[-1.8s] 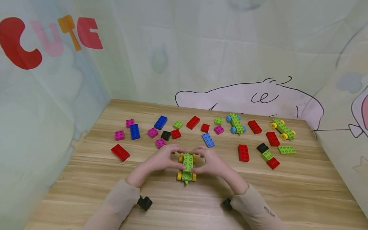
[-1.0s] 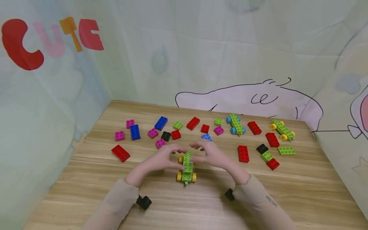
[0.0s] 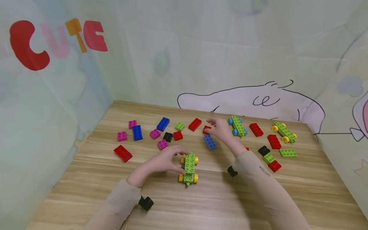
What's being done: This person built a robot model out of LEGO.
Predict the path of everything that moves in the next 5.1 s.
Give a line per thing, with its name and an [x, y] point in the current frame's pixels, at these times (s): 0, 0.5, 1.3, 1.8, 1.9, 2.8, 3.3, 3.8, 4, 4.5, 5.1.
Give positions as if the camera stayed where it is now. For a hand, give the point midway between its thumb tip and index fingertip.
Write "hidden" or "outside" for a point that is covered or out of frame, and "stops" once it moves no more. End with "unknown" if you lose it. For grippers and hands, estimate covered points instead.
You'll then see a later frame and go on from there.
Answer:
small red square brick: [206, 130] [206, 130] [207, 129] [207, 127] [207, 127] [195, 144] [193, 153] [192, 155] stops
right hand: [199, 125] [200, 126] [199, 129] [200, 126] [199, 126] [187, 144] [185, 152] [184, 154] stops

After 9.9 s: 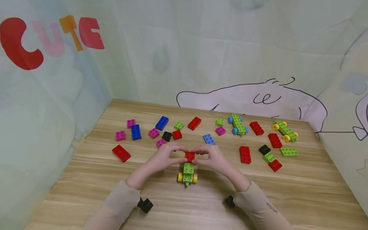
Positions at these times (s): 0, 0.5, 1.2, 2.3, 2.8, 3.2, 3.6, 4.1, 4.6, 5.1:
green yellow-wheeled car base with green brick on top: [188, 169] [188, 169] [189, 169] [189, 169] [187, 168] [178, 164] [170, 163] stops
small red square brick: [190, 157] [189, 157] [190, 156] [190, 156] [188, 154] [180, 152] [171, 150] stops
left hand: [181, 154] [181, 154] [181, 154] [181, 155] [179, 154] [172, 151] [163, 150] [161, 150] [161, 150] [167, 143]
right hand: [184, 155] [184, 155] [184, 155] [184, 155] [183, 154] [175, 151] [167, 149] [164, 149] [166, 149] [187, 144]

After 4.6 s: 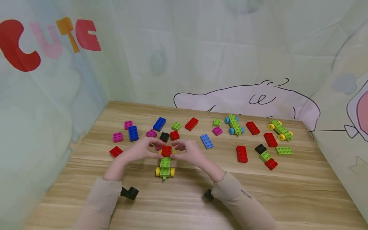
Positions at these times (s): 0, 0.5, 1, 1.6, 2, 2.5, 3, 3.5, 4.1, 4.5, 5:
flat green car base with yellow wheels: [281, 130] [281, 130] [281, 130] [281, 130] [281, 130] [281, 130] [280, 130] [280, 129] [286, 122] [284, 118] [257, 131]
left hand: [159, 150] [165, 144] [179, 143] [201, 158] [202, 165] [202, 171] [202, 174] [201, 173] [201, 173] [202, 167] [202, 162]
right hand: [164, 149] [185, 144] [226, 131] [273, 119] [278, 121] [278, 124] [274, 128] [273, 128] [278, 123] [275, 119] [248, 131]

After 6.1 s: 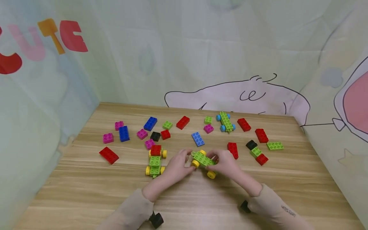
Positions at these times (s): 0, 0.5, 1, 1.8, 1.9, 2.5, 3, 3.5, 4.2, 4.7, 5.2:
flat green car base with yellow wheels: [205, 162] [204, 164] [203, 164] [205, 165] [205, 165] [204, 167] [202, 169] stops
left hand: [187, 157] [187, 160] [187, 160] [186, 162] [186, 162] [188, 162] [190, 166] stops
right hand: [198, 161] [197, 163] [196, 164] [204, 162] [203, 163] [199, 165] [195, 166] [194, 167] [196, 163] [202, 134] [203, 126]

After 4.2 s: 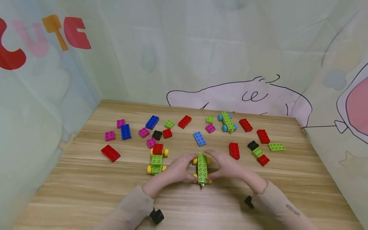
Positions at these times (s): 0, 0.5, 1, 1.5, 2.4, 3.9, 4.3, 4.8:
small magenta square brick: [210, 128] [210, 128] [210, 128] [210, 128] [210, 128] [209, 142] [207, 153] [205, 159]
right hand: [198, 163] [204, 134] [205, 125] [204, 127] [204, 128] [202, 142] [200, 153] [198, 160]

